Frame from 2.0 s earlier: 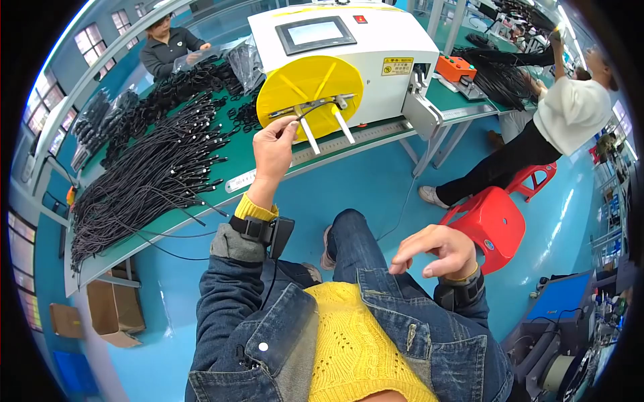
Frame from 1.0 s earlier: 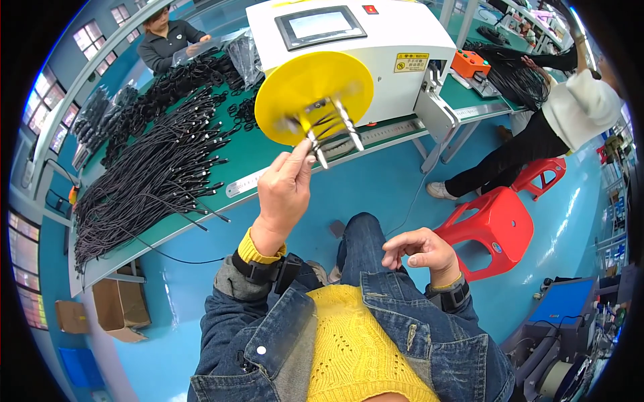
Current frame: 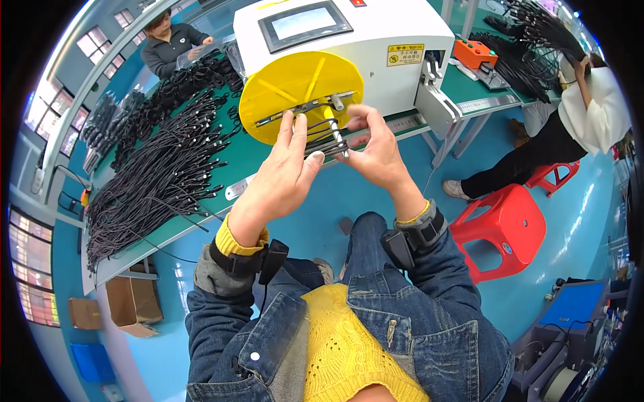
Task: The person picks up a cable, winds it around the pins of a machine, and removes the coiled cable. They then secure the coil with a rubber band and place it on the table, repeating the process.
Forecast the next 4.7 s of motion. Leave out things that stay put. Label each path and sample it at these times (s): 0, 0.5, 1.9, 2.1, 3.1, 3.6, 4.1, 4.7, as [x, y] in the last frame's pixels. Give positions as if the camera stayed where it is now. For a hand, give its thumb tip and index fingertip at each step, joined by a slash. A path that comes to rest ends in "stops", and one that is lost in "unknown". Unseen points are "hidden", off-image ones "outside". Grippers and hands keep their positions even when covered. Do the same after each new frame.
black cable: [322, 137] [320, 136] [321, 143] [321, 141] [329, 140] [320, 199] [296, 251] [301, 259]
left hand: [317, 157]/[294, 118] [314, 150]/[298, 115] [303, 163]/[299, 126] [310, 160]/[296, 122] [320, 157]/[313, 132] [314, 212]/[308, 192] [311, 248]/[309, 259] [315, 253]/[314, 264]
right hand: [334, 151]/[346, 114] [330, 153]/[340, 101] [330, 150]/[338, 123] [329, 149]/[337, 121] [332, 146]/[336, 131] [328, 196]/[328, 187] [299, 240]/[298, 228] [309, 252]/[307, 241]

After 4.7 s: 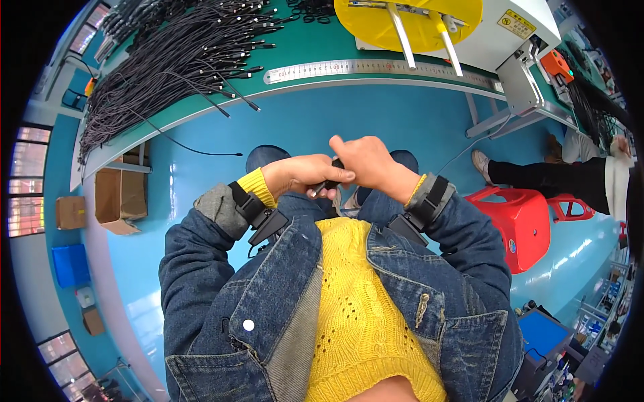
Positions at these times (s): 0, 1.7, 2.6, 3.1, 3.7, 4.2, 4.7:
black cable: [333, 172] [334, 162] [333, 173] [339, 168] [337, 161] [266, 120] [243, 76]
left hand: [356, 169]/[347, 182] [336, 177]/[335, 176] [336, 185]/[340, 181] [348, 188]/[342, 189] [343, 185]/[336, 188] [279, 130]/[283, 128] [259, 82]/[262, 79]
right hand: [342, 167]/[343, 154] [348, 159]/[339, 148] [344, 164]/[336, 152] [347, 165]/[342, 155] [340, 159]/[332, 151] [291, 94]/[283, 90] [304, 30]/[309, 31]

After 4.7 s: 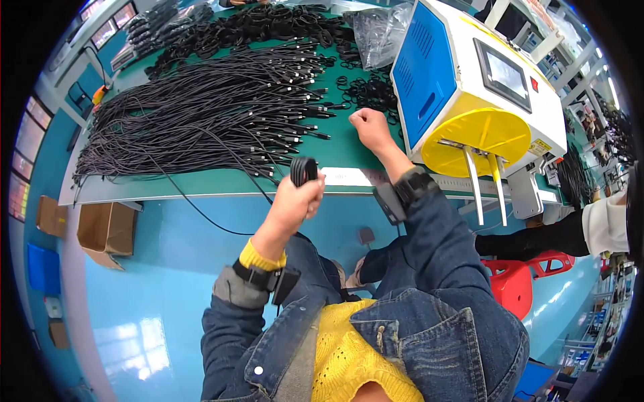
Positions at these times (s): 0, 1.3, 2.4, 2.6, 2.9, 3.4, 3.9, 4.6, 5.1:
black cable: [303, 172] [332, 123] [350, 129] [352, 137] [353, 160] [358, 213] [381, 234] [384, 231] [374, 235]
black rubber band: hidden [359, 136] [367, 139] [367, 145] [380, 181] [395, 211] [376, 239] [386, 231] [376, 234]
left hand: [321, 184]/[323, 180] [351, 135]/[342, 127] [369, 144]/[363, 136] [372, 152]/[367, 144] [375, 182]/[370, 172] [379, 232]/[374, 225] [384, 262]/[385, 245] [377, 246]/[377, 228] [366, 240]/[366, 232]
right hand: [350, 121]/[353, 122] [364, 137]/[362, 141] [370, 129]/[368, 138] [368, 139]/[369, 145] [390, 171]/[385, 173] [395, 223]/[381, 201] [381, 252]/[376, 225] [398, 225]/[397, 222] [389, 233]/[390, 229]

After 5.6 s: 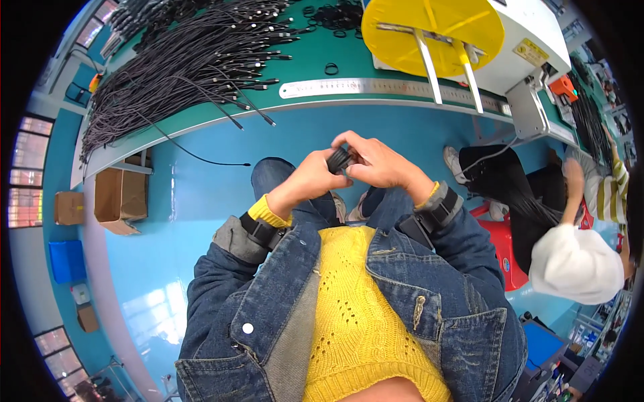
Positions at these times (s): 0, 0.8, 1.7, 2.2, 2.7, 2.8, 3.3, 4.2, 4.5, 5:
black cable: [153, 125] [153, 125] [150, 114] [300, 166] [370, 160] [358, 159] [450, 97] [440, 89] [436, 87] [430, 65]
left hand: [351, 186]/[347, 179] [334, 186]/[323, 189] [127, 102]/[133, 93] [222, 167]/[249, 168] [368, 161]/[373, 159] [356, 155]/[362, 153] [445, 89]/[452, 84] [438, 64]/[430, 57] [426, 82]/[431, 79] [425, 64]/[425, 58]
right hand: [344, 168]/[344, 151] [329, 155]/[334, 167] [315, 181]/[311, 149] [402, 176]/[407, 176] [379, 170]/[389, 164] [417, 168]/[424, 161] [490, 136]/[501, 118] [518, 393]/outside [557, 236]/[586, 232] [476, 104]/[487, 88]

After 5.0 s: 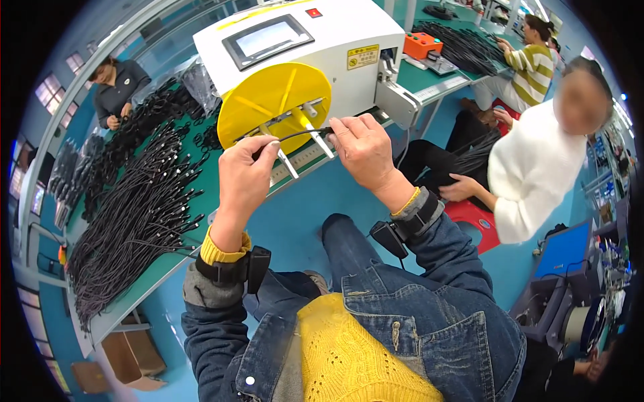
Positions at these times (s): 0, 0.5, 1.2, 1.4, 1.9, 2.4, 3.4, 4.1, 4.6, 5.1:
black cable: [282, 140] [276, 130] [269, 124] [270, 125] [270, 147] [291, 137] [298, 139] [308, 142] [327, 205] [284, 251]
left hand: [273, 145]/[272, 140] [272, 136]/[273, 129] [264, 135]/[263, 127] [265, 137]/[265, 129] [266, 161]/[262, 150] [280, 171]/[274, 155] [287, 155]/[264, 124] [307, 153]/[294, 143] [336, 217]/[323, 217] [290, 242]/[300, 246]
right hand: [335, 139]/[332, 122] [316, 123]/[319, 121] [348, 163]/[351, 160] [369, 205]/[370, 206] [364, 225]/[364, 227] [362, 223]/[362, 226] [306, 158]/[314, 106] [309, 150]/[314, 126] [326, 206]/[329, 190] [286, 241]/[286, 231]

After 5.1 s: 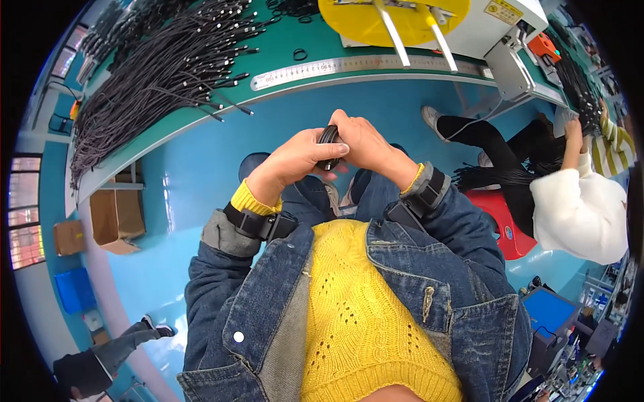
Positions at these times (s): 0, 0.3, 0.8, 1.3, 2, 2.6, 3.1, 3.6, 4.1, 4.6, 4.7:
black cable: [328, 147] [322, 159] [331, 171] [322, 161] [268, 125] [256, 59] [269, 30] [289, 25] [264, 30] [288, 115] [281, 117]
black rubber band: [300, 54] [300, 54] [300, 54] [300, 54] hidden hidden hidden hidden [341, 76] [322, 119] [325, 137]
left hand: [344, 139]/[348, 149] [339, 147]/[342, 159] [351, 175]/[347, 179] [334, 167]/[333, 173] [286, 134]/[285, 137] [283, 58]/[279, 64] [286, 40]/[278, 39] [301, 48]/[297, 36] [279, 42]/[273, 38] [315, 127]/[311, 120] [310, 129]/[306, 122]
right hand: [334, 137]/[338, 126] [329, 148]/[333, 138] [336, 159]/[337, 150] [330, 154]/[322, 153] [303, 54]/[309, 50] [284, 62]/[283, 58] [301, 31]/[296, 38] [331, 34]/[328, 39] [347, 70]/[340, 77] [329, 117]/[322, 126] [332, 125]/[324, 133]

